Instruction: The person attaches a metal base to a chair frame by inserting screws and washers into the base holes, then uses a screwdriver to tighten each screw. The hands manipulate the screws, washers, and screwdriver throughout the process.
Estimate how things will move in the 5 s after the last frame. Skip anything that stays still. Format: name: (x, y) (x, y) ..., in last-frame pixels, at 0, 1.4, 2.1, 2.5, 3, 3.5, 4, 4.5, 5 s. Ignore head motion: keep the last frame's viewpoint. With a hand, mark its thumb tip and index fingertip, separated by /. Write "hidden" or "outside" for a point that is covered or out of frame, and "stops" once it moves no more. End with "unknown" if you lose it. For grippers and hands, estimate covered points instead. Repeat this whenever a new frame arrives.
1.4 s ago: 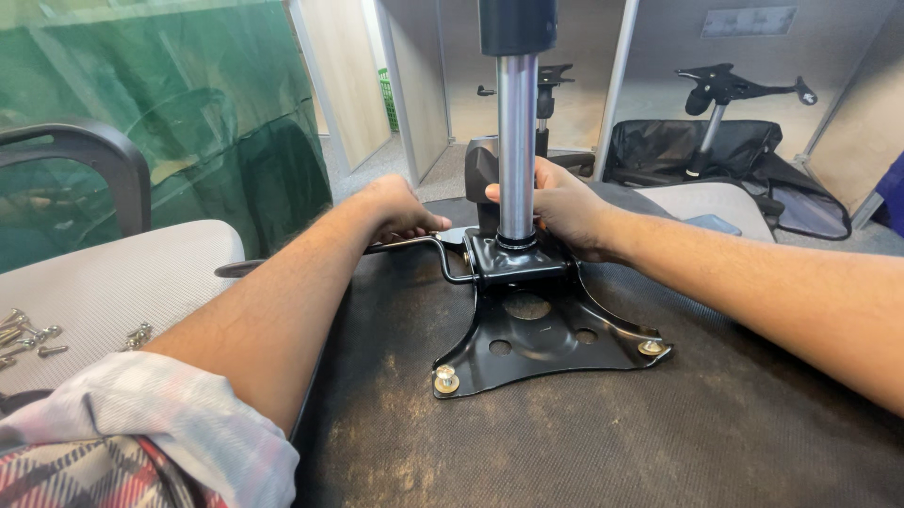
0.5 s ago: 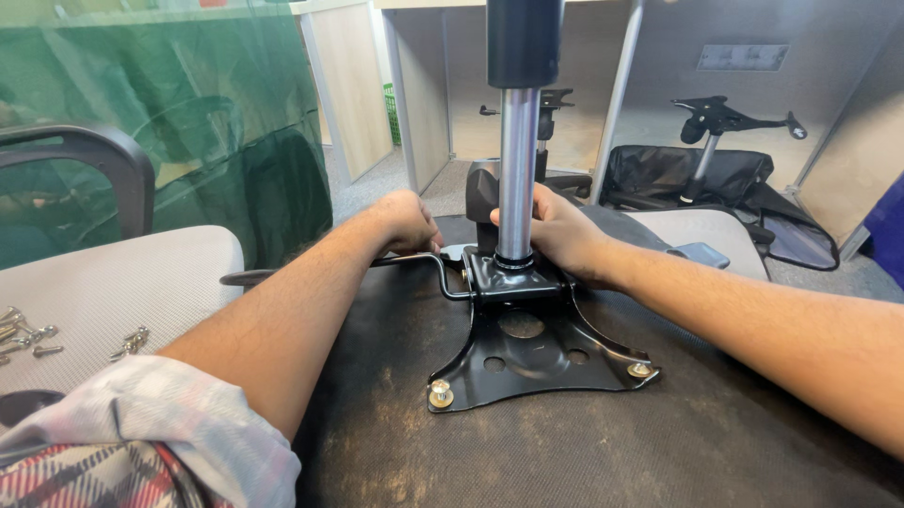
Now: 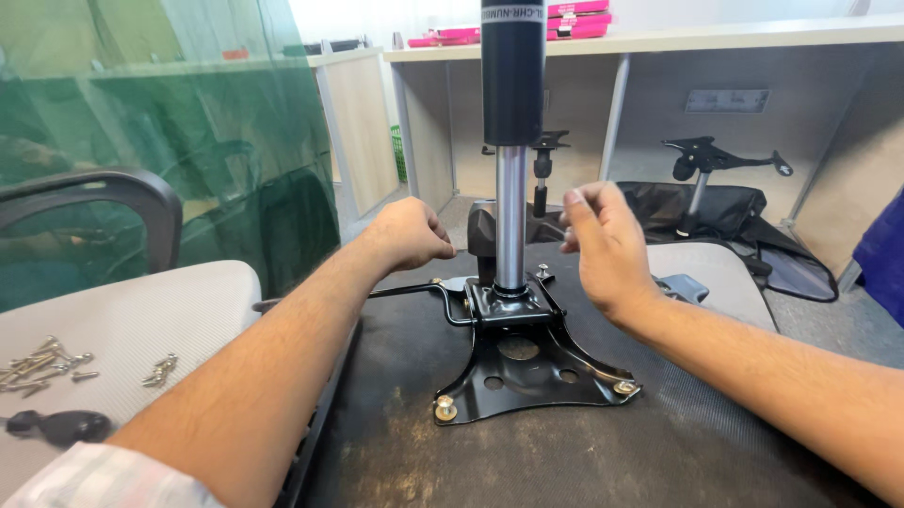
black-handled screwdriver: (40, 425) (130, 365) (249, 277) (375, 288) (433, 257) (443, 256) (451, 259) (443, 262) (435, 256)
silver screw with washer: (445, 406) (445, 406) (445, 406) (445, 406) (445, 406) (445, 406) (460, 396) stops
left hand: (449, 256)/(443, 250) (173, 349)/(133, 346) (304, 188)/(253, 221) (397, 107)/(360, 179) (431, 151)/(413, 162) (453, 235)/(445, 201) (457, 266)/(441, 221) (459, 269)/(461, 260) (450, 267)/(454, 242)
right hand: (570, 195)/(566, 204) (478, 333)/(475, 311) (335, 342)/(335, 255) (361, 310)/(340, 302) (444, 328)/(432, 320) (452, 329)/(443, 322) (451, 335)/(448, 325) (439, 356)/(450, 333) (454, 362)/(455, 353)

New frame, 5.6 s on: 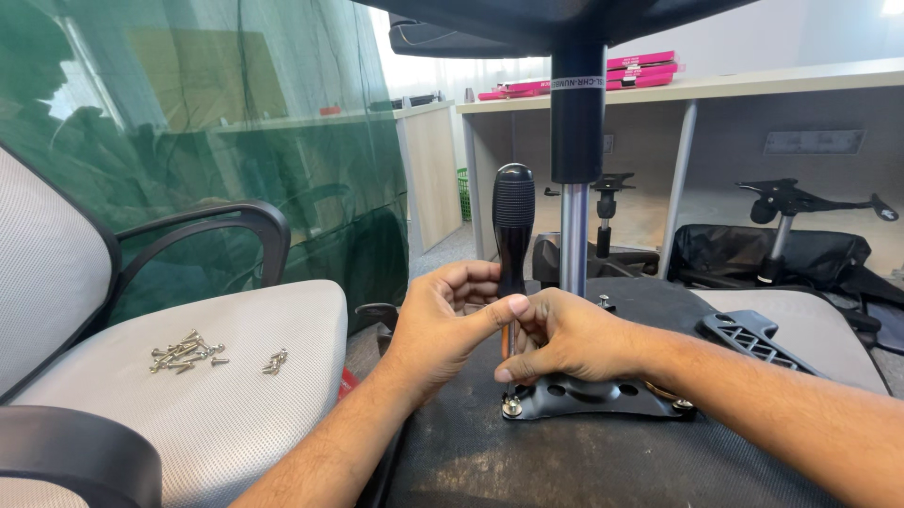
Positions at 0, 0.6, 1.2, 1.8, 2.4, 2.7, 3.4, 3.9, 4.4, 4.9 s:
left hand: (520, 299)/(508, 273) (520, 297)/(514, 275) (518, 294)/(517, 280) (520, 299)/(514, 268) (527, 308)/(521, 275) (530, 307)/(528, 278) (525, 323)/(515, 294) (520, 320)/(512, 294) (519, 322)/(515, 292) (516, 319)/(516, 284)
right hand: (502, 377)/(513, 368) (510, 390)/(511, 386) (509, 397)/(521, 385) (512, 399)/(517, 391) (508, 404)/(520, 391) (533, 292)/(495, 260) (512, 189)/(472, 162) (514, 186)/(475, 161) (514, 191)/(483, 160) (515, 191)/(488, 157)

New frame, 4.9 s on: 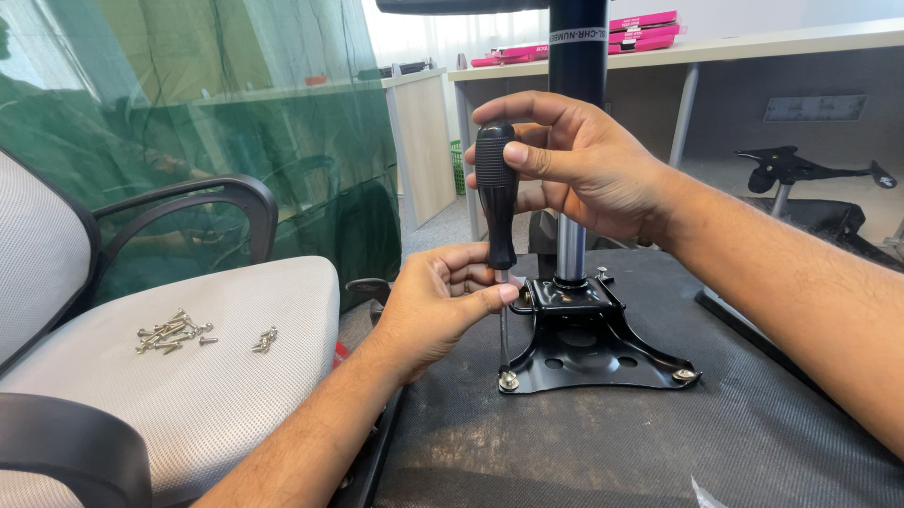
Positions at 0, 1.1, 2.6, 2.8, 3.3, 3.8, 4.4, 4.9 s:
left hand: (511, 291)/(511, 254) (519, 301)/(515, 284) (527, 311)/(522, 297) stops
right hand: (510, 152)/(480, 116) (491, 155)/(471, 132) (511, 127)/(483, 120) (510, 132)/(490, 125) (517, 132)/(495, 122) (518, 133)/(481, 121) (520, 142)/(492, 119) (524, 131)/(483, 123)

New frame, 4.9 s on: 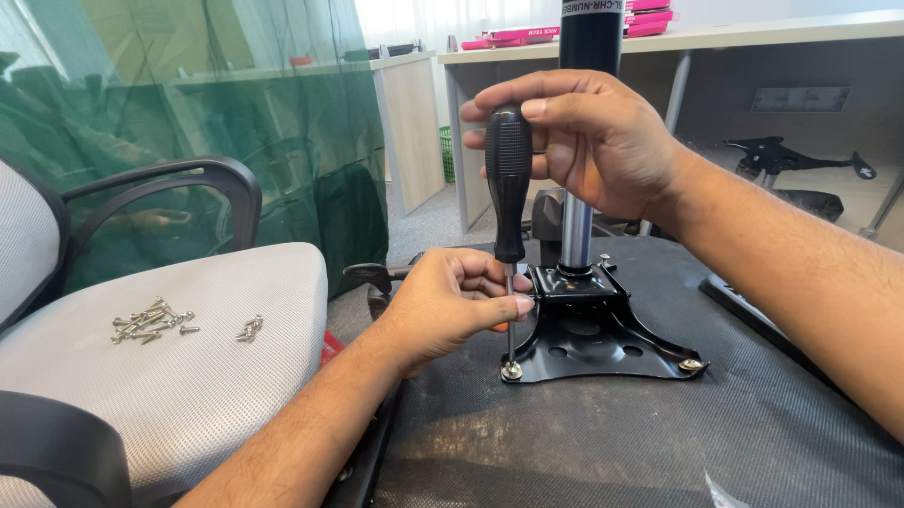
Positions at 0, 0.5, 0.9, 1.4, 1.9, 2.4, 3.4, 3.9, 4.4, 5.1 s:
right hand: (532, 110)/(488, 101) (516, 114)/(492, 109) (506, 121)/(487, 111) (511, 127)/(494, 112) (518, 128)/(494, 106) (524, 118)/(495, 104) (520, 119)/(497, 107) (508, 129)/(495, 111) (515, 123)/(497, 109) (515, 117)/(493, 106)

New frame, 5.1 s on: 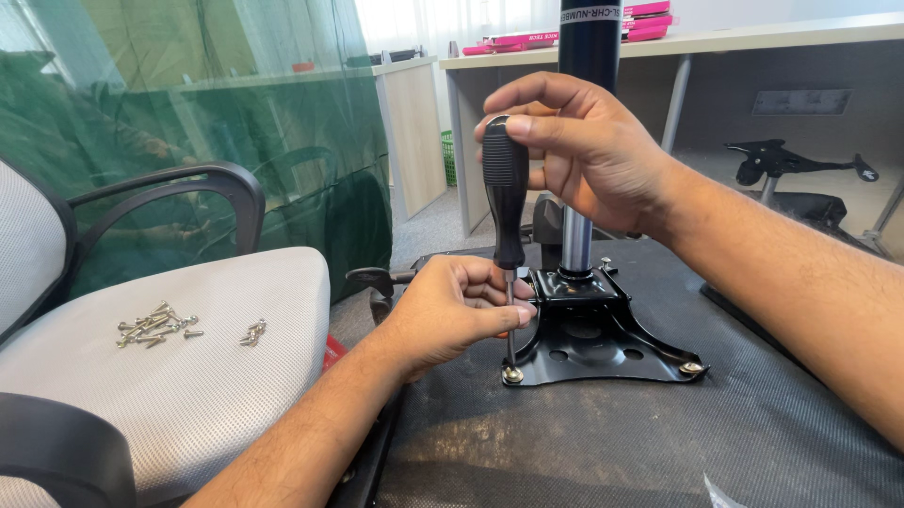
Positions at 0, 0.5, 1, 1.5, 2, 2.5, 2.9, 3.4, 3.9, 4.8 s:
right hand: (513, 123)/(492, 112) (508, 133)/(489, 118) (503, 135)/(483, 118) (513, 136)/(493, 118) (519, 128)/(492, 113) (515, 139)/(492, 114) (521, 131)/(495, 112) (523, 131)/(495, 114) (517, 137)/(491, 119) (503, 138)/(472, 113)

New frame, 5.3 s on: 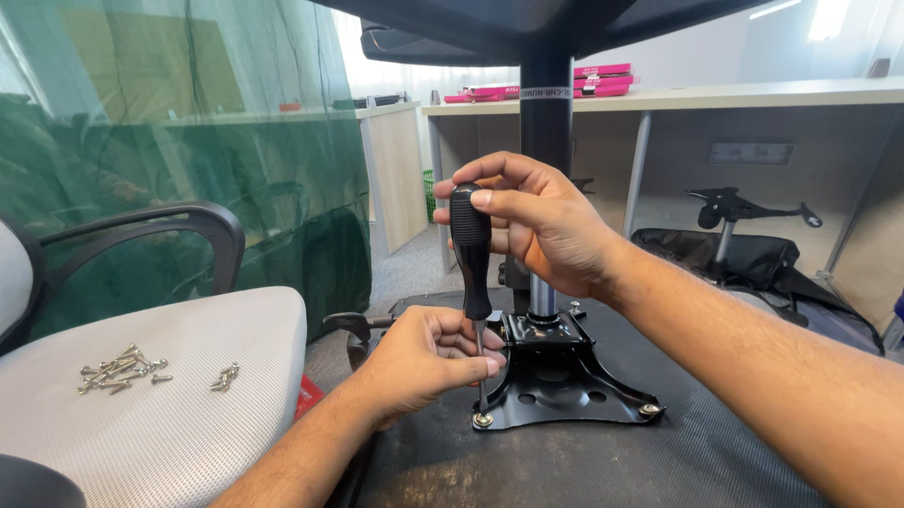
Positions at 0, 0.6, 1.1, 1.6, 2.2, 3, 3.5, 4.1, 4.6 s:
right hand: (478, 194)/(462, 179) (482, 203)/(459, 182) (482, 204)/(464, 185) (485, 197)/(461, 190) (471, 205)/(460, 195) (471, 214)/(450, 187) (463, 217)/(447, 190) (459, 218)/(447, 190) (457, 221)/(445, 193)

